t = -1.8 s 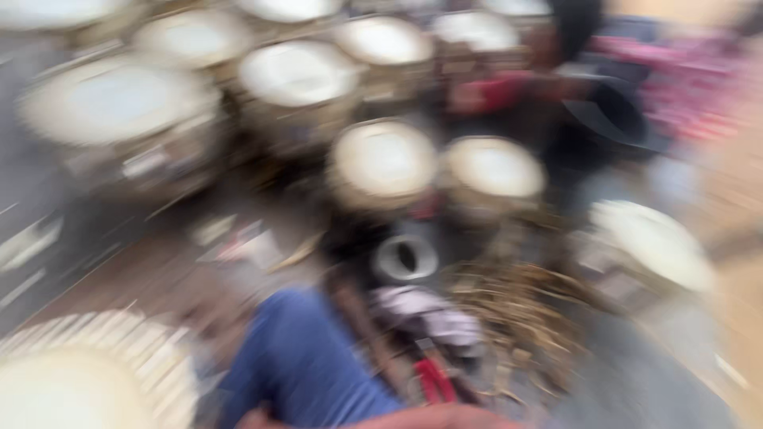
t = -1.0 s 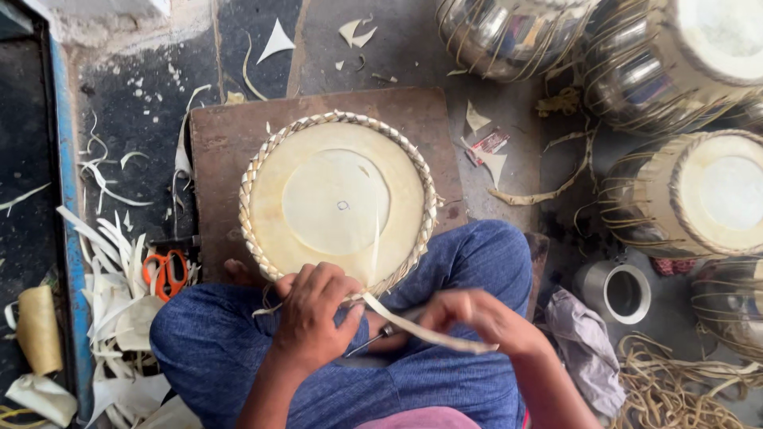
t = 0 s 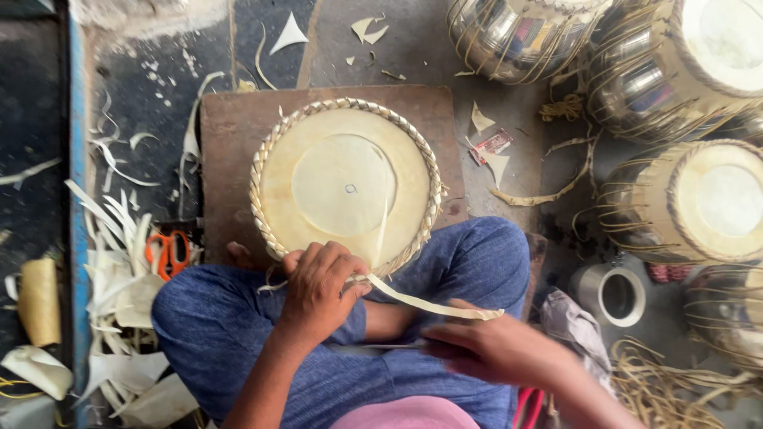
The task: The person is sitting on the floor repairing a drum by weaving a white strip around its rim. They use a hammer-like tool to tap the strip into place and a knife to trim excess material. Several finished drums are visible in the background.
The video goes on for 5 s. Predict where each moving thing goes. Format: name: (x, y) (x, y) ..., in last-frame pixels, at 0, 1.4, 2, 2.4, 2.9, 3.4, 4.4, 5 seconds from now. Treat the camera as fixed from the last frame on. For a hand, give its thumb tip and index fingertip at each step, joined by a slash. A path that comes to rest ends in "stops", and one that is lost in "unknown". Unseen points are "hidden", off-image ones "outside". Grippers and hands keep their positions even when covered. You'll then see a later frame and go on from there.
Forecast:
metal drum with braided hide head: (346, 193) (335, 182) (332, 185) (328, 185) (325, 181) (326, 185) (328, 182) (318, 179)
awl with dark wooden handle: (427, 347) (389, 189) (411, 248) (409, 250) (403, 260) (442, 269) (419, 256) (426, 302)
white hide lacing strip: (427, 305) (378, 283) stops
left hand: (369, 288)/(362, 271) (372, 272)/(359, 264) (369, 275)/(358, 265) (366, 270)/(358, 262) (373, 272)/(362, 264) (376, 282)/(349, 274) (374, 279)/(365, 261) (368, 269)/(362, 255)
right hand: (448, 365)/(427, 335) (430, 190)/(446, 173) (443, 269)/(432, 248) (442, 268)/(423, 254) (442, 291)/(414, 259) (484, 300)/(458, 274) (441, 284)/(423, 263) (442, 335)/(434, 288)

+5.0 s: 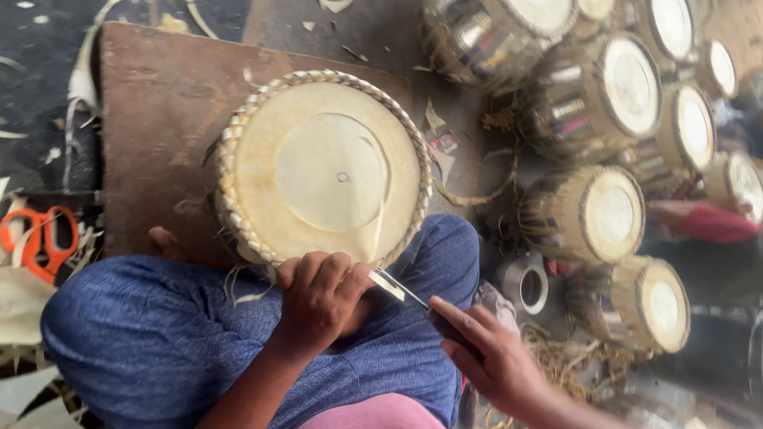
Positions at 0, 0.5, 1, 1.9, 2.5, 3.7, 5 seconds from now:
metal drum with braided hide head: (322, 176) (331, 184) (339, 181) (343, 202) (338, 199) (334, 192) (344, 188)
awl with dark wooden handle: (434, 316) (391, 304) (384, 320) (393, 355) (399, 359) (476, 345) (499, 329)
white hide lacing strip: (379, 226) (379, 226) (379, 226) (418, 325) (410, 316) (374, 277) (426, 327)
left hand: (371, 281)/(367, 266) (370, 287)/(367, 276) (370, 285)/(369, 273) (371, 280)/(380, 273) (392, 309)/(387, 305) (358, 270)/(343, 265) (336, 290)/(350, 269)
right hand: (445, 347)/(435, 298) (401, 329)/(392, 292) (395, 345)/(383, 304) (403, 318)/(391, 321) (409, 320)/(393, 291) (451, 354)/(438, 314) (428, 289)/(406, 314)

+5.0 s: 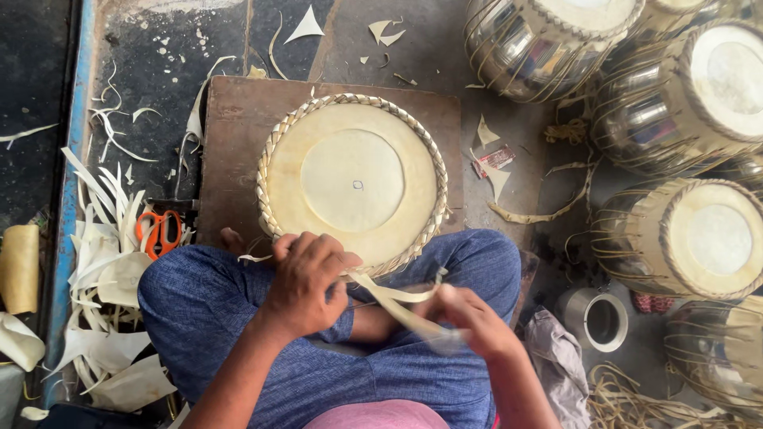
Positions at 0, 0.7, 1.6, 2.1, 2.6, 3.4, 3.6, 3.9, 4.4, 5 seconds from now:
metal drum with braided hide head: (352, 188) (349, 187) (347, 173) (352, 164) (354, 159) (350, 169) (350, 173) (348, 174) (345, 192) (334, 191)
awl with dark wooden handle: (429, 310) (429, 310) (429, 310) (436, 243) (415, 180) (402, 177) (396, 183) (397, 186) (391, 209) (379, 273)
white hide lacing strip: (405, 294) (405, 294) (354, 87) (414, 36) (425, 46) (420, 41) (425, 58) (423, 52) (440, 135) (417, 301)
white hide lacing strip: (403, 313) (388, 307) (341, 112) (396, 45) (422, 34) (410, 29) (419, 40) (403, 45) (371, 84) hidden
left hand: (345, 281)/(355, 262) (356, 266)/(349, 254) (354, 129)/(329, 146) (365, 122)/(353, 116) (396, 148)/(359, 116) (386, 138)/(352, 118) (385, 136)/(352, 118) (385, 138)/(350, 118) (366, 154)/(352, 143) (376, 242)/(371, 233)
right hand: (440, 293)/(418, 318) (421, 324)/(420, 317) (399, 319)/(388, 300) (422, 271)/(428, 229) (417, 218)/(426, 183) (408, 202)/(412, 174) (406, 197)/(402, 174) (406, 195)/(398, 174) (401, 220)/(394, 187) (379, 316)/(386, 271)

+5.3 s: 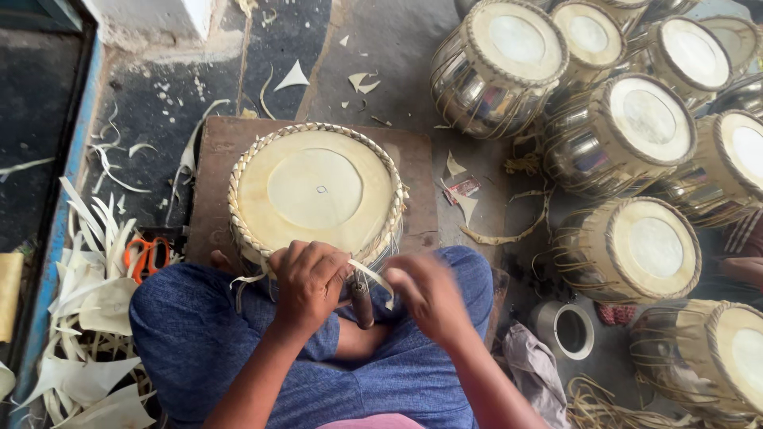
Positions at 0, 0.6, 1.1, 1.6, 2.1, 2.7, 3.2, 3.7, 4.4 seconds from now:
metal drum with braided hide head: (316, 209) (321, 215) (316, 210) (312, 209) (314, 208) (314, 206) (317, 204) (308, 196) (339, 191)
awl with dark wooden handle: (360, 298) (360, 298) (360, 298) (360, 298) (360, 298) (360, 298) (360, 298) (354, 289) (389, 222)
white hide lacing strip: (376, 278) (364, 258) (332, 258) (324, 262) (321, 256) (320, 261) (328, 266) (326, 248) (367, 137)
left hand: (351, 265)/(349, 258) (339, 261)/(335, 259) (352, 277)/(340, 276) (348, 276)/(340, 268) (341, 270)/(336, 263) (342, 273)/(337, 262) (345, 276)/(347, 264) (344, 253)/(338, 249) (362, 164)/(357, 158)
right hand: (398, 276)/(392, 277) (385, 273)/(379, 266) (364, 283)/(353, 254) (357, 282)/(352, 253) (363, 263)/(352, 249) (363, 271)/(361, 252) (357, 275)/(356, 266) (348, 309)/(358, 281) (380, 247)/(385, 218)

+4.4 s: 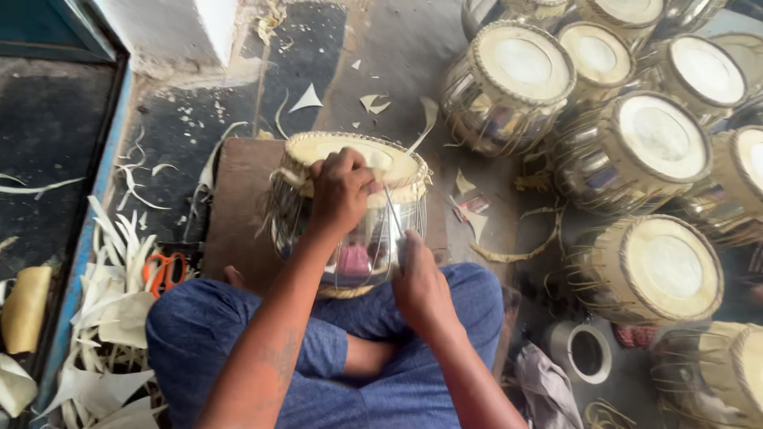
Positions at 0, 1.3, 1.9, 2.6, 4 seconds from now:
metal drum with braided hide head: (352, 212) (346, 216) (347, 220) (350, 208) (337, 208)
awl with dark wooden handle: (402, 243) (374, 327) (366, 343) (422, 260) (432, 253)
white hide lacing strip: (379, 161) (399, 258) (415, 250) stops
left hand: (375, 185)/(369, 180) (367, 242)/(368, 231) (361, 224)/(355, 204) (386, 222)/(363, 196) (395, 227)/(360, 211)
right hand: (393, 268)/(398, 239) (399, 272)/(414, 276) (379, 357)/(384, 337) (425, 288)/(427, 248) (441, 277)/(422, 244)

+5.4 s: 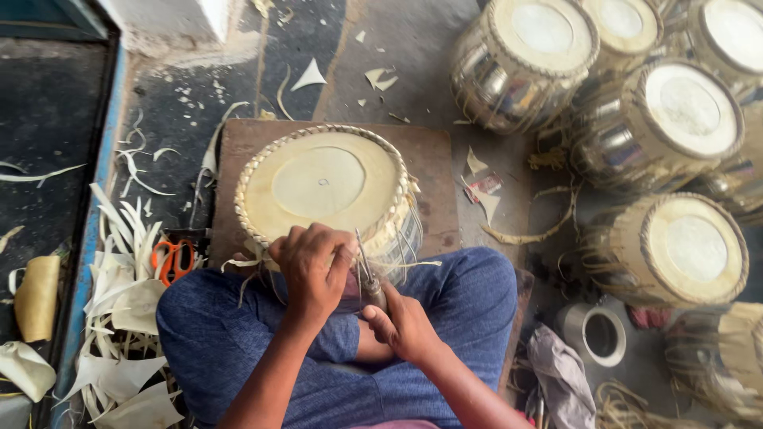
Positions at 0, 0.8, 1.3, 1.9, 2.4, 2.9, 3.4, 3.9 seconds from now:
metal drum with braided hide head: (328, 212) (329, 207) (331, 218) (326, 208) (327, 207) (325, 208) (328, 205) (325, 195)
awl with dark wooden handle: (372, 287) (367, 319) (367, 319) (367, 319) (367, 319) (367, 319) (367, 319) (384, 256)
white hide lacing strip: hidden (385, 308) (355, 272) (341, 250) (344, 253) (359, 250) (368, 256) (342, 165)
left hand: (354, 241)/(352, 239) (357, 283)/(361, 274) (362, 293)/(360, 277) (358, 268)/(351, 263) (358, 266)/(351, 263) (364, 271)/(356, 267) (362, 284)/(369, 263) (346, 197)/(346, 186)
right hand: (366, 310)/(370, 283) (409, 337)/(402, 342) (379, 300)/(361, 272) (394, 271)/(391, 239) (385, 276)/(379, 256) (378, 268)/(383, 261) (387, 279)/(394, 274) (376, 293)/(376, 271)

